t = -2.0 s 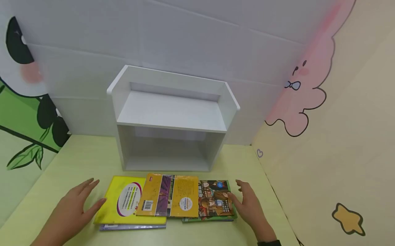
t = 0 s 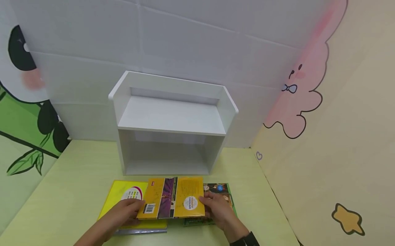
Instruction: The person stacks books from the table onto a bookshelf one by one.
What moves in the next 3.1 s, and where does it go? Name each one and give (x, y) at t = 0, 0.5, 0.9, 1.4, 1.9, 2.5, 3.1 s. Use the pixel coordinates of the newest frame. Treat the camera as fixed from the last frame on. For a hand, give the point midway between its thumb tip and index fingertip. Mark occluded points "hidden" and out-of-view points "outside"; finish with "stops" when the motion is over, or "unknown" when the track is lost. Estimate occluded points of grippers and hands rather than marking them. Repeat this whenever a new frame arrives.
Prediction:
orange book with purple stripe: (173, 197) (172, 188) (171, 179) (172, 172) (173, 155) (176, 136) (177, 116)
left hand: (141, 201) (137, 188) (135, 178) (133, 173) (133, 155) (138, 133) (141, 114)
right hand: (192, 196) (193, 188) (195, 179) (200, 174) (200, 158) (200, 138) (198, 120)

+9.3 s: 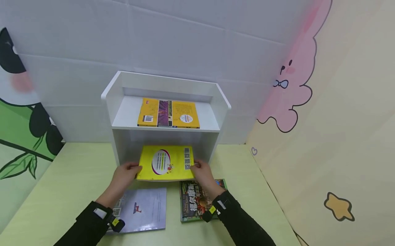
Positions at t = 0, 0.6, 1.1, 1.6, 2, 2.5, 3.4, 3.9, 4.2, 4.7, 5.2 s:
bright yellow book: (166, 163) (166, 152) (166, 153) (166, 156) (166, 156) (166, 156) (163, 155) stops
lavender book: (137, 209) (137, 209) (137, 209) (137, 209) (137, 209) (137, 209) (137, 209) (137, 209) (137, 209) (121, 209) (114, 211)
left hand: (135, 165) (136, 155) (137, 156) (137, 159) (138, 161) (138, 161) (132, 171) (120, 182) (105, 196) (103, 211) (103, 213)
right hand: (185, 163) (184, 153) (182, 156) (179, 159) (180, 159) (182, 158) (182, 169) (179, 182) (165, 199) (155, 209) (154, 211)

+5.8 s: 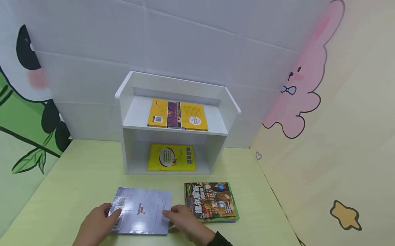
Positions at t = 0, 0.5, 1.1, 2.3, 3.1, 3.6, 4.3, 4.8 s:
lavender book: (141, 210) (141, 210) (145, 205) (169, 171) (174, 156) (173, 153) (172, 156) (172, 157)
left hand: (110, 208) (111, 209) (112, 204) (139, 168) (147, 153) (147, 150) (147, 157) (147, 160)
right hand: (160, 211) (160, 210) (168, 201) (188, 171) (190, 156) (187, 153) (187, 157) (187, 161)

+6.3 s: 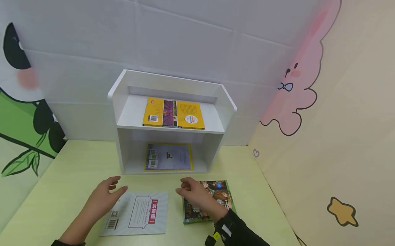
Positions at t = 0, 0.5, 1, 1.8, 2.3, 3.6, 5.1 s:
pale blue book with red label: (136, 213) (136, 213) (138, 214) (137, 214) (145, 205) (167, 159) (168, 156)
left hand: (118, 181) (107, 201) (107, 208) (106, 212) (114, 200) (140, 156) (143, 156)
right hand: (172, 185) (162, 205) (163, 205) (160, 202) (167, 195) (183, 157) (183, 156)

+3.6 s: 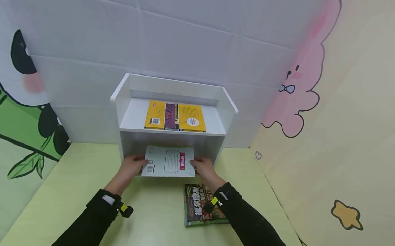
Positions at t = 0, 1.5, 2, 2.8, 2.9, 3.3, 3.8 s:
left hand: (142, 158) (145, 159) (145, 160) (144, 162) (143, 167) (148, 182) (178, 198)
right hand: (185, 159) (185, 158) (184, 161) (191, 167) (195, 171) (213, 178) (225, 193)

